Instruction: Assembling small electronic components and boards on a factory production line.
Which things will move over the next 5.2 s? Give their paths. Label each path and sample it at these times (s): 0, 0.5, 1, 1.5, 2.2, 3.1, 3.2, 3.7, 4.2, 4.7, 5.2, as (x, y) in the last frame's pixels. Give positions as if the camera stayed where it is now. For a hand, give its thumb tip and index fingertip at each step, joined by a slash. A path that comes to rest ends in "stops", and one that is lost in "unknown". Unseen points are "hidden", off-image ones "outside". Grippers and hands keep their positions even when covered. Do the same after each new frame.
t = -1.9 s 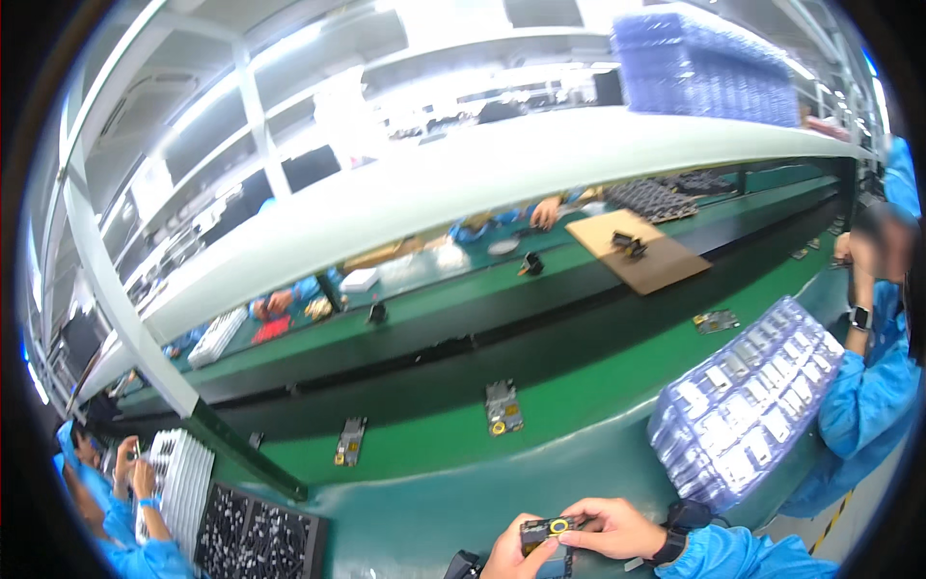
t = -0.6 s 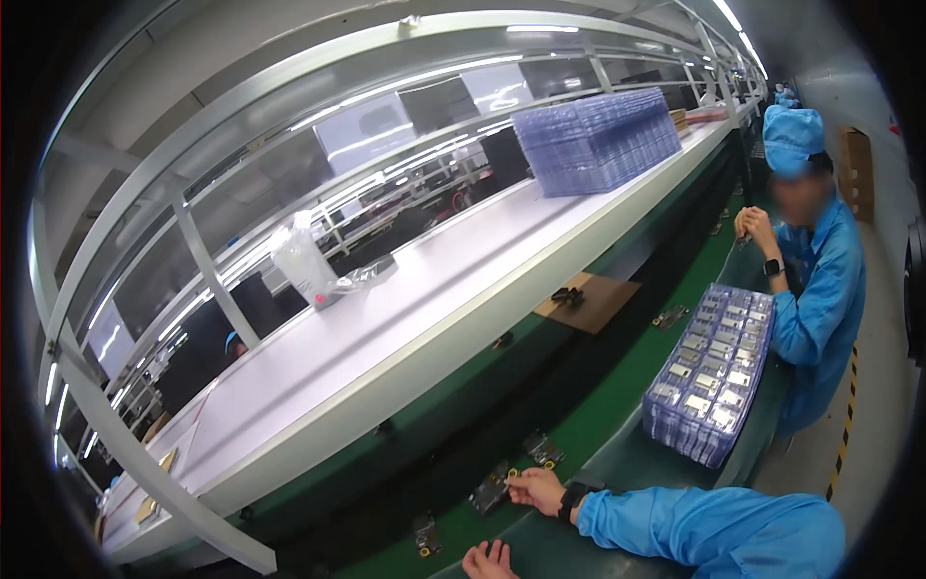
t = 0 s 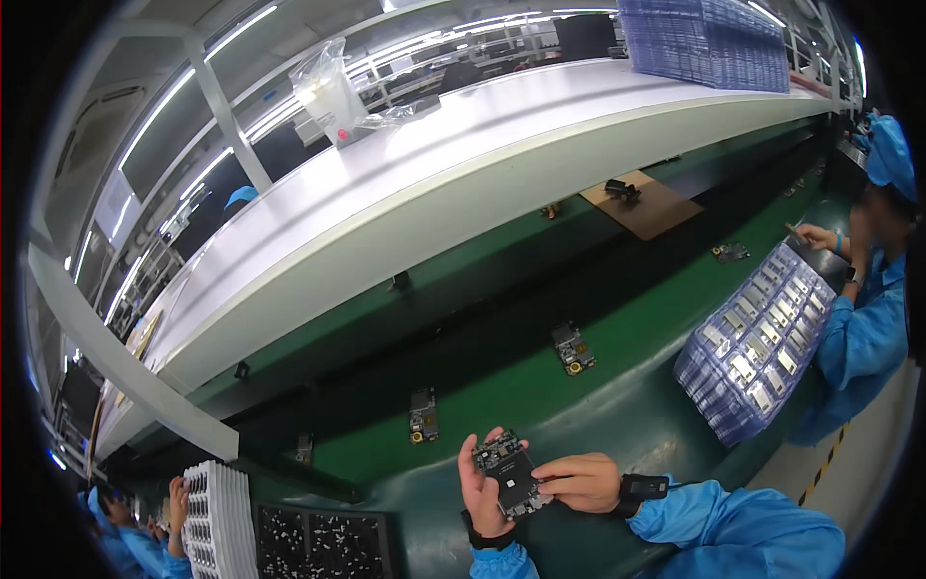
black circuit board with yellow ring: (511, 475) (528, 492) (546, 488) (529, 368) (608, 325) stops
black circuit board with yellow ring: (422, 414) (422, 414) (422, 414) (422, 414) (422, 414) (422, 414) (507, 396) (573, 405) (691, 272) (625, 274) (615, 289)
small silver metal shield: hidden hidden hidden hidden hidden hidden hidden (584, 451) (560, 427) (560, 416) (560, 425)
left hand: (493, 478)/(475, 438) (501, 511)/(488, 446) (503, 490)/(548, 462) (481, 460)/(494, 444) (514, 455)/(521, 450) (500, 428)/(481, 427) (492, 419)/(464, 422) (493, 416)/(490, 402) (545, 433)/(551, 436) (521, 436)/(517, 415) (534, 440)/(524, 411)
right hand: (552, 491)/(546, 487) (573, 509)/(569, 509) (573, 505)/(571, 498) (556, 366)/(550, 373) (727, 462)/(720, 454) (796, 371)/(791, 362) (800, 376)/(801, 369) (599, 457)/(587, 444) (575, 434)/(572, 413) (584, 435)/(581, 417) (583, 439)/(578, 420)

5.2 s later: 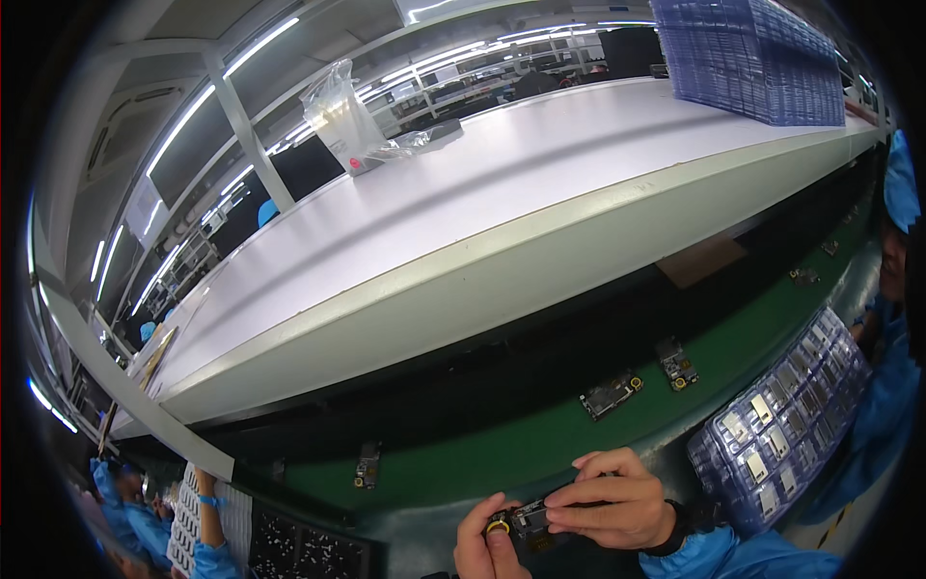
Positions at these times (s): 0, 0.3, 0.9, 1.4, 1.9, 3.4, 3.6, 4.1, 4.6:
black circuit board with yellow ring: (527, 521) (523, 529) (511, 537) (521, 547) (517, 542) (547, 523) (534, 533) (592, 424) (592, 424)
small silver metal shield: (531, 515) (531, 522) (533, 529) (531, 543) (530, 542) (538, 521) (543, 530) hidden hidden
left hand: (496, 529)/(493, 496) (497, 536)/(495, 502) (501, 540)/(496, 504) (512, 547)/(499, 529) (512, 547)/(495, 529) (532, 525)/(521, 500) (533, 535)/(523, 488) (499, 459)/(486, 447) (493, 453)/(491, 446)
right hand: (554, 532)/(550, 516) (552, 538)/(548, 523) (552, 540)/(546, 528) (556, 550)/(546, 541) (551, 557)/(543, 547) (559, 527)/(554, 515) (564, 543)/(575, 534) (517, 485)/(512, 488) outside

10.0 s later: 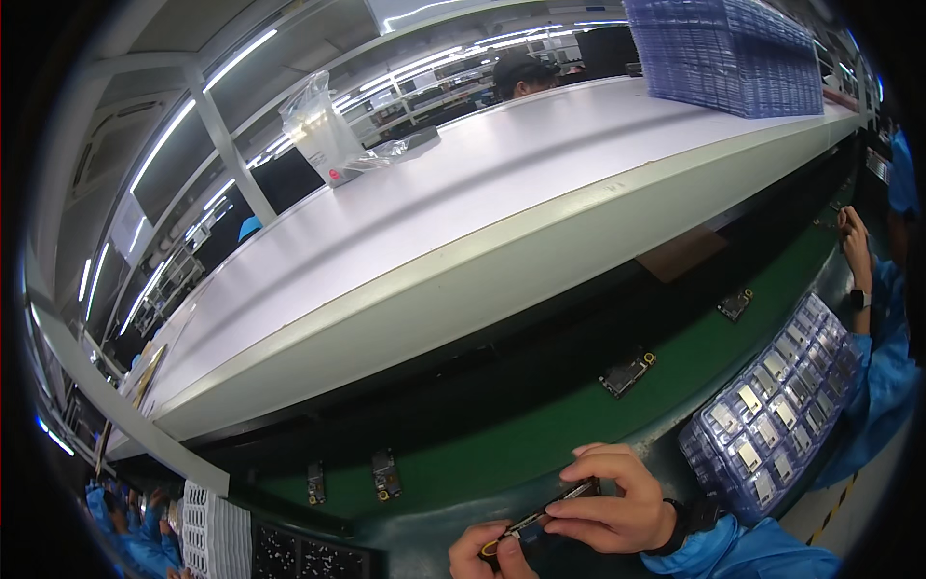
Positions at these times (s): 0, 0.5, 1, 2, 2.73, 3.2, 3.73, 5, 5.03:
black circuit board with yellow ring: (532, 524) (543, 519) (543, 521) (555, 513) (574, 518) (584, 520) (576, 526) (559, 519) (559, 519)
small silver metal shield: (531, 525) (543, 520) (544, 519) (552, 512) (565, 512) (572, 512) (567, 517) stops
left hand: (514, 539)/(494, 524) (531, 531)/(514, 517) (530, 528)/(516, 514) (535, 522)/(523, 511) (538, 495)/(528, 476) (554, 520)/(545, 484) (554, 525)/(541, 488) (557, 523)/(547, 519) (555, 523)/(545, 518)
right hand: (550, 528)/(551, 508) (559, 521)/(572, 502) (566, 522)/(575, 507) (559, 513)/(562, 489) (576, 516)/(569, 500) (586, 517)/(558, 496) (584, 524)/(555, 504) (578, 525)/(569, 513) (576, 525)/(567, 513)

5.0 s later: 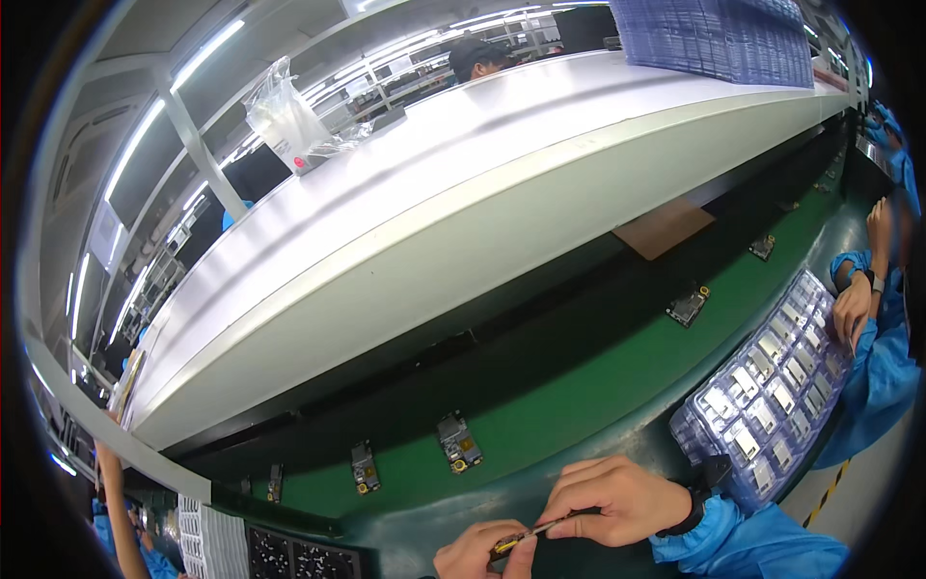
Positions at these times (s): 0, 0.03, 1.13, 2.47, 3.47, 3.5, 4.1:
black circuit board with yellow ring: (532, 533) (533, 533) (615, 390) stops
black circuit board with yellow ring: (365, 466) (365, 466) (365, 466) (365, 466) (462, 468) (466, 478) (515, 547)
left hand: (532, 535)/(520, 529) (529, 533)/(518, 529) (527, 446)/(523, 445) (521, 445)/(520, 448) (433, 466)/(418, 446) (440, 472)/(424, 449) (514, 546)/(492, 507)
right hand: (557, 535)/(546, 522) (555, 535)/(543, 522) (535, 439)/(537, 436) (752, 459)/(749, 439) (559, 525)/(547, 513) (552, 523)/(540, 510) (565, 534)/(551, 537)

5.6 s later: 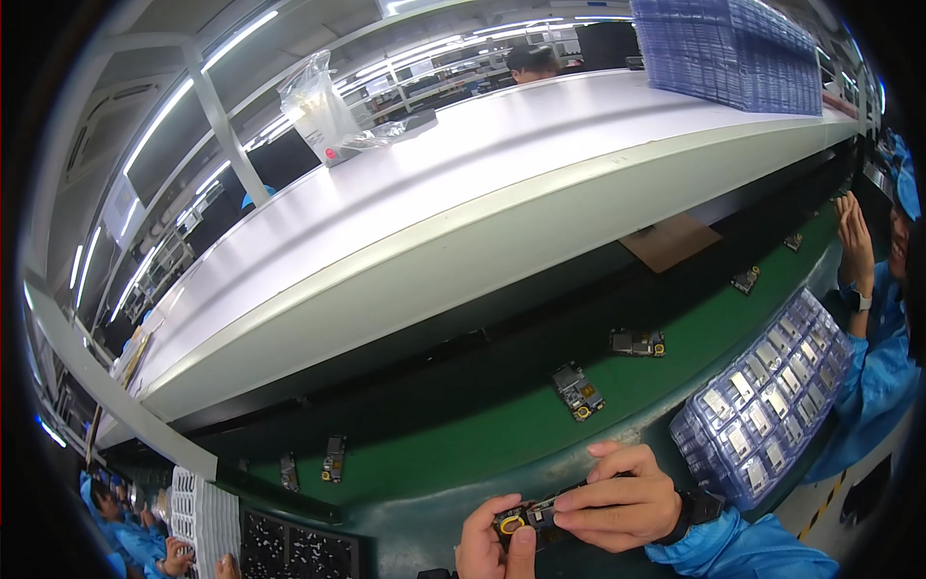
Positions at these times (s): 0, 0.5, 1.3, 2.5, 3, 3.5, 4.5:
black circuit board with yellow ring: (532, 520) (525, 516) (525, 519) (544, 506) (559, 502) (585, 407) (585, 407)
left hand: (526, 529)/(507, 496) (515, 520)/(505, 502) (518, 518)/(500, 503) (526, 509)/(508, 498) (547, 514)/(523, 480) (453, 452)/(429, 437) (468, 450)/(469, 441)
right hand: (568, 524)/(558, 521) (562, 528)/(546, 522) (557, 527)/(543, 523) (568, 507)/(564, 489) (570, 511)/(575, 501) (523, 449)/(517, 462) (527, 502)/(525, 495)

